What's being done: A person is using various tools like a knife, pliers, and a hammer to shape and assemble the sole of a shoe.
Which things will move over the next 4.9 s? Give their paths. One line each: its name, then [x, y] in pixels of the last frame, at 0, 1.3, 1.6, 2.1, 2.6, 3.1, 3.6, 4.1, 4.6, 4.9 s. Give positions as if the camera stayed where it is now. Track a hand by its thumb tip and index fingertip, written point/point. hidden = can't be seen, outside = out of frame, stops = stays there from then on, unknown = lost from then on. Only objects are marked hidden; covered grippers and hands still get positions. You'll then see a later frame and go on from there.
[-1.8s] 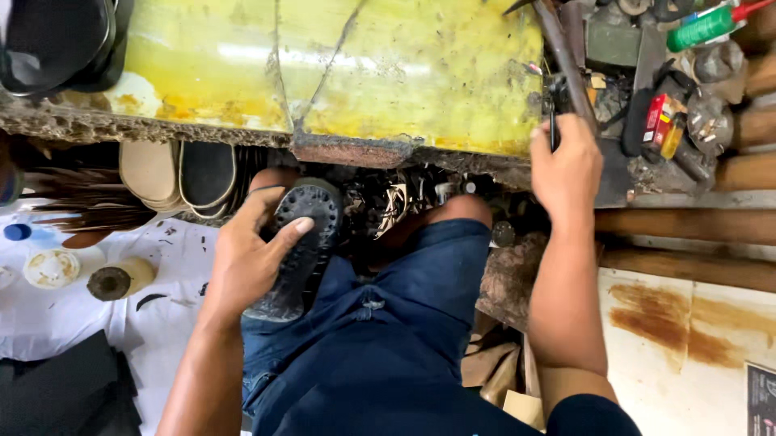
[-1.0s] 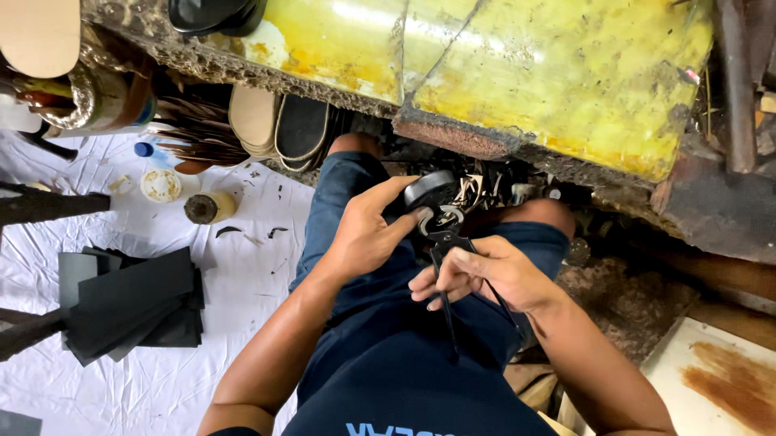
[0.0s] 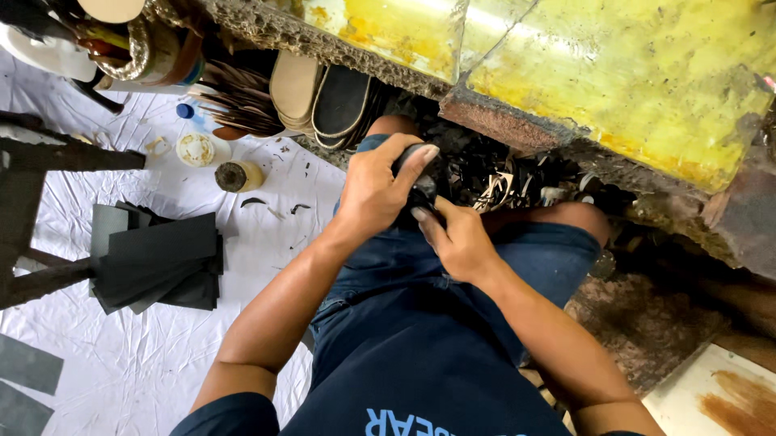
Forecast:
black perforated shoe sole: [416, 188] [386, 212] [451, 193] [490, 170] [493, 168] [491, 172] [489, 171] [508, 131] [505, 125] [553, 56]
black pincer pliers: [434, 218] hidden [761, 166] stops
cobbler's hammer: outside outside outside outside [708, 76] [644, 68] [717, 56] outside [645, 109] [741, 209]
left hand: [430, 152]/[430, 147] [389, 203]/[378, 202] [453, 175]/[451, 157] [505, 143]/[493, 131] [506, 138]/[487, 133] [504, 133]/[486, 130] [514, 131]/[499, 130] [533, 99]/[510, 83] [534, 82]/[511, 45] [572, 7]/outside

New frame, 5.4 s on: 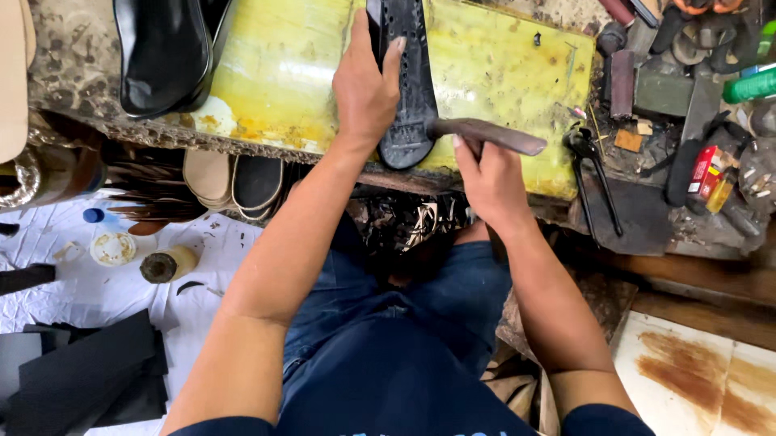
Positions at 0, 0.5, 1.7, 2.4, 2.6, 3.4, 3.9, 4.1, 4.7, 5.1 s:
black perforated shoe sole: [405, 73] [409, 78] [394, 38] [382, 84] [373, 153] [334, 269] [340, 263] [351, 269] [375, 242] [384, 237]
cobbler's hammer: [477, 145] [467, 170] [438, 109] [477, 207] [505, 209] [476, 267] [388, 250] [417, 264] [495, 242] [462, 182]
left hand: [398, 49]/[363, 15] [402, 46]/[370, 10] [383, 9]/outside [351, 61]/[317, 68] [360, 221]/[344, 197] [323, 213]/[332, 228] [339, 208]/[346, 222] [350, 210]/[357, 222] [382, 192]/[371, 183] [389, 179]/[380, 189]
right hand: [466, 143]/[463, 127] [445, 168]/[450, 161] [418, 111]/[424, 112] [493, 158]/[483, 164] [465, 184]/[482, 192] [484, 234]/[450, 235] [363, 251]/[384, 266] [376, 249]/[395, 277] [484, 204]/[468, 231] [437, 172]/[452, 208]

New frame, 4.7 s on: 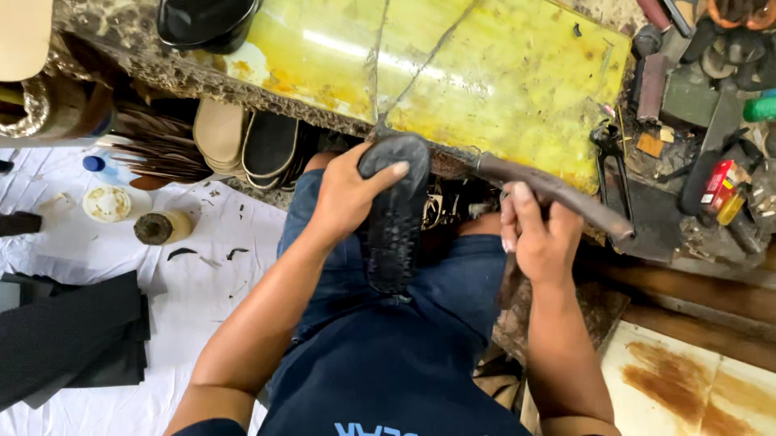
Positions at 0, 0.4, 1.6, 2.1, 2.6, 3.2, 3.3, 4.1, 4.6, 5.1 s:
black perforated shoe sole: [394, 214] [403, 208] [396, 204] [400, 209] [387, 234] [383, 241] [384, 246] [408, 241] outside outside
cobbler's hammer: [527, 218] [496, 156] [509, 146] [498, 152] [575, 239] [535, 217] [569, 182] [629, 175] [629, 175] [576, 150]
left hand: [410, 162]/[396, 155] [416, 152]/[403, 163] [413, 151]/[407, 155] [416, 154]/[399, 162] [399, 195]/[396, 176] [392, 208]/[393, 184] [395, 209]/[397, 189] [388, 162]/[407, 151] [351, 173]/[366, 159] [237, 126]/[181, 67]
right hand: [517, 181]/[495, 208] [468, 147]/[478, 186] [481, 117]/[484, 135] [470, 129]/[476, 155] [593, 218]/[543, 225] [510, 183]/[488, 197] [552, 144]/[536, 146] [430, 256]/[400, 243] [652, 8]/[618, 3] [556, 157]/[574, 131]

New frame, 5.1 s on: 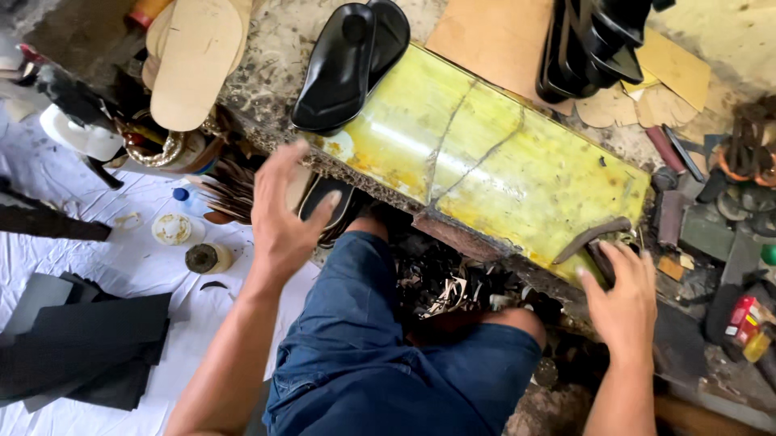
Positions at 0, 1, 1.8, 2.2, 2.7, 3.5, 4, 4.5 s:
cobbler's hammer: [603, 260] [656, 224] stops
black shoe sole with crimped edge: [336, 68] [412, 236] [469, 184] stops
wide-bladed knife with black handle: [731, 285] hidden [746, 286] [754, 280] [754, 352] outside [563, 260] [639, 248]
left hand: [335, 191]/[311, 147] [347, 171]/[353, 193] [466, 221]/[460, 192] [389, 286]/[386, 264] [370, 286]/[362, 254] [411, 302]/[416, 294] [542, 310]/[548, 314] [503, 257]/[489, 209]
right hand: [584, 263]/[602, 244] [475, 255]/[485, 201] [720, 289]/[739, 275] [726, 273]/[736, 261] [746, 338]/[750, 335] outside [582, 281]/[578, 250] [617, 227]/[581, 228]

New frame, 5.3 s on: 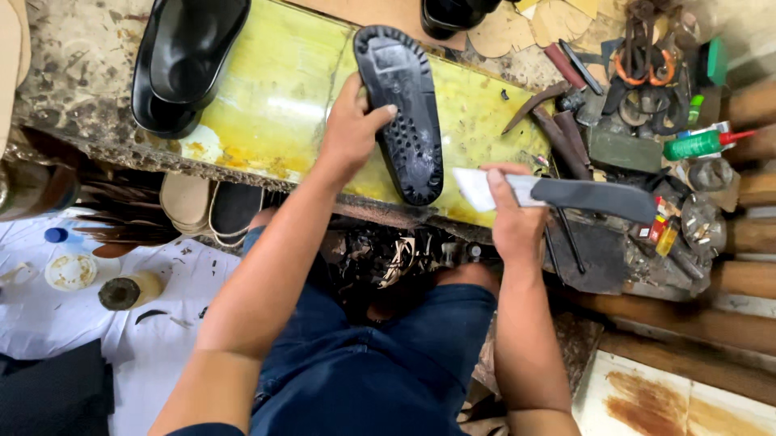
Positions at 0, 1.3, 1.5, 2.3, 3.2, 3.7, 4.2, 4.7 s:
black shoe sole with crimped edge: [401, 115] [415, 112] [415, 118] [373, 124] [361, 155] [359, 189] [347, 197] [356, 204]
wide-bladed knife with black handle: [540, 190] [522, 168] [523, 182] [517, 119] [524, 165] [524, 201] [674, 270] [550, 209]
left hand: [393, 106]/[383, 74] [404, 98]/[404, 61] [404, 99]/[402, 61] [372, 133]/[352, 118] [373, 193]/[392, 133] [387, 223]/[373, 161] [374, 221]/[349, 163] [376, 230]/[347, 171]
right hand: [491, 172]/[483, 170] [475, 161]/[475, 164] [474, 174]/[474, 177] [470, 138]/[475, 144] [472, 167]/[478, 171] [477, 189]/[479, 194] [637, 242]/[638, 234] [522, 187]/[519, 189]

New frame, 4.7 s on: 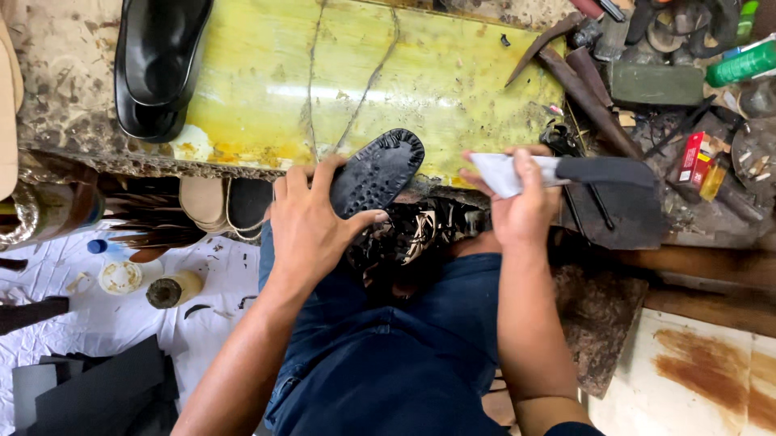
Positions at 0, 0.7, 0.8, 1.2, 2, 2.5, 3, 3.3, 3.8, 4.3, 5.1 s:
black shoe sole with crimped edge: [354, 191] [354, 217] [357, 220] [369, 220] [374, 224] [384, 212] [405, 184] [404, 188] [392, 171] [393, 67] [398, 79]
wide-bladed knife with black handle: [560, 170] [523, 150] [525, 147] [498, 133] [492, 142] [500, 114] [496, 91] [496, 129] [591, 165] [521, 95] [512, 102]
left hand: [377, 216]/[339, 160] [333, 204]/[332, 174] [337, 205]/[333, 175] [361, 212]/[349, 180] [361, 212]/[350, 182] [366, 204]/[355, 173] [380, 187]/[370, 160] [383, 193]/[371, 163] [367, 183]/[345, 151] [381, 87]/[384, 69] [383, 87]/[383, 73]
right hand: [527, 149]/[524, 152] [480, 141]/[474, 143] [479, 136]/[473, 139] [450, 131]/[446, 135] [430, 147]/[431, 152] [438, 123]/[442, 126] [444, 101]/[452, 106] [452, 132]/[451, 133] [530, 139]/[535, 138] [468, 102]/[471, 105] [462, 115]/[469, 122]

